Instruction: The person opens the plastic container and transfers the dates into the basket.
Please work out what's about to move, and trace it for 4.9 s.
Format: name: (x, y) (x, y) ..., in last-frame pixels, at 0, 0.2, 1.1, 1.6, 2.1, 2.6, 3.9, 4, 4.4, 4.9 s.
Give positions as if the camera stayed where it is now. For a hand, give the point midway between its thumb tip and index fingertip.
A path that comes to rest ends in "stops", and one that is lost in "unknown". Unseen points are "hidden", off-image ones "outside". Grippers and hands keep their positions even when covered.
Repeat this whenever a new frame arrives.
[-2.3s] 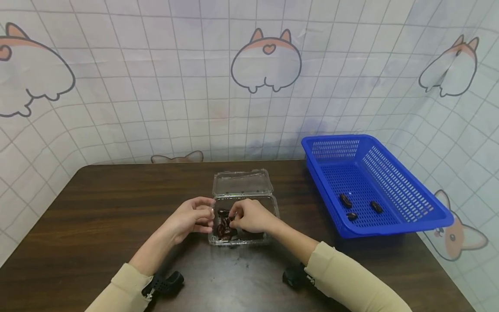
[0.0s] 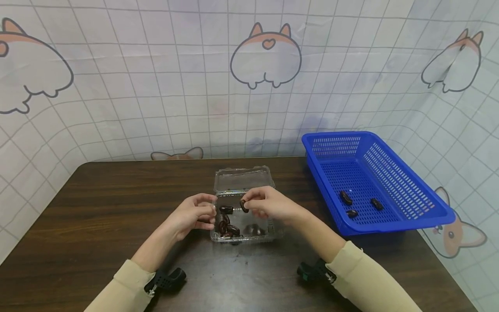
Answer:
dark brown date: (244, 205) (246, 204) (257, 197) (264, 195) (270, 193) (278, 187) (313, 173) (315, 172) (326, 171) (337, 173)
right hand: (243, 203) (245, 201) (256, 192) (262, 190) (269, 188) (277, 184) (311, 171) (314, 170) (324, 170) (333, 171)

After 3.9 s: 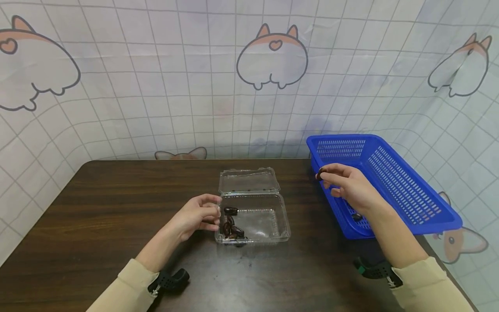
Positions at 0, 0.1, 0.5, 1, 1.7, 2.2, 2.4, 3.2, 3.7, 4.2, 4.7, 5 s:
dark brown date: (319, 175) (321, 175) (333, 174) (344, 176) (350, 183) (353, 189) (354, 190) (360, 217) stops
right hand: (317, 173) (320, 173) (329, 173) (339, 173) (345, 182) (348, 187) (349, 188) (347, 187) (327, 179) (300, 180) (276, 188) (265, 193)

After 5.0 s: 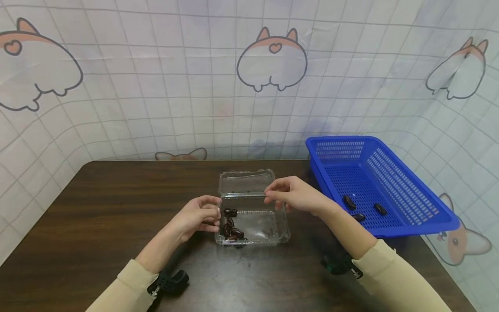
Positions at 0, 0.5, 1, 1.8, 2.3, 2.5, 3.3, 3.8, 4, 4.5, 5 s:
dark brown date: (230, 212) (230, 212) (230, 212) (228, 214) (227, 213) (227, 213) (227, 211) (231, 206) (234, 205) (242, 204) (249, 201)
right hand: (265, 193) (246, 205) (238, 208) (231, 212) (230, 214) (229, 213) (227, 211) (232, 203) (235, 203) (241, 202) (249, 199)

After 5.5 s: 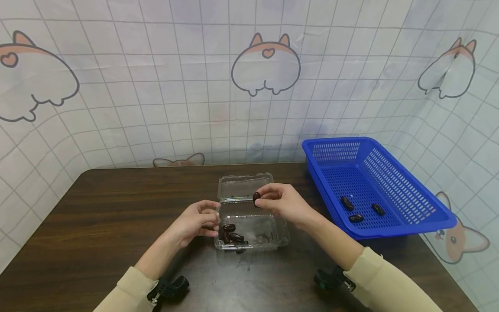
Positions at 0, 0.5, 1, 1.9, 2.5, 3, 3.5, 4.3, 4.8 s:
dark brown date: (257, 198) (266, 198) (277, 195) (313, 187) (337, 185) (348, 188) (351, 192) hidden hidden
right hand: (256, 198) (265, 196) (276, 195) (309, 187) (333, 184) (344, 187) (347, 188) (327, 186) (288, 190)

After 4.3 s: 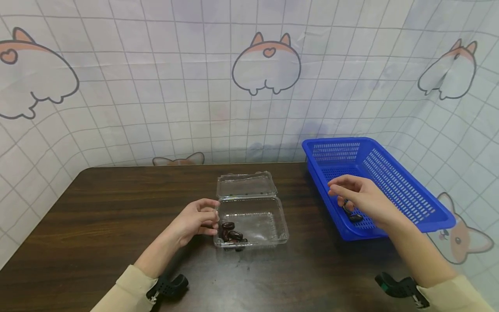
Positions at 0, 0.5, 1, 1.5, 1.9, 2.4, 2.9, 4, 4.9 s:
dark brown date: (228, 226) (228, 226) (228, 226) (228, 226) (228, 226) (228, 226) (226, 224) (226, 222) (233, 211)
right hand: (327, 186) (288, 190) (259, 202) (242, 212) (236, 217) (229, 221) (228, 223) (228, 220) (232, 210)

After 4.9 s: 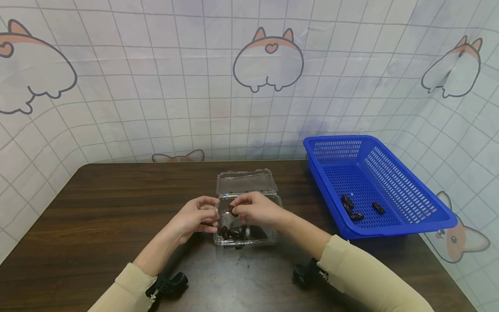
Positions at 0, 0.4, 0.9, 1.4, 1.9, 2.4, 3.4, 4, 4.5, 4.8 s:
dark brown date: (233, 210) (236, 205) (242, 202) (244, 199) (250, 196) (262, 192) (288, 176) (305, 170) (325, 171) (339, 175)
right hand: (232, 208) (235, 202) (241, 200) (242, 199) (247, 197) (258, 193) (284, 178) (300, 171) (320, 171) (334, 173)

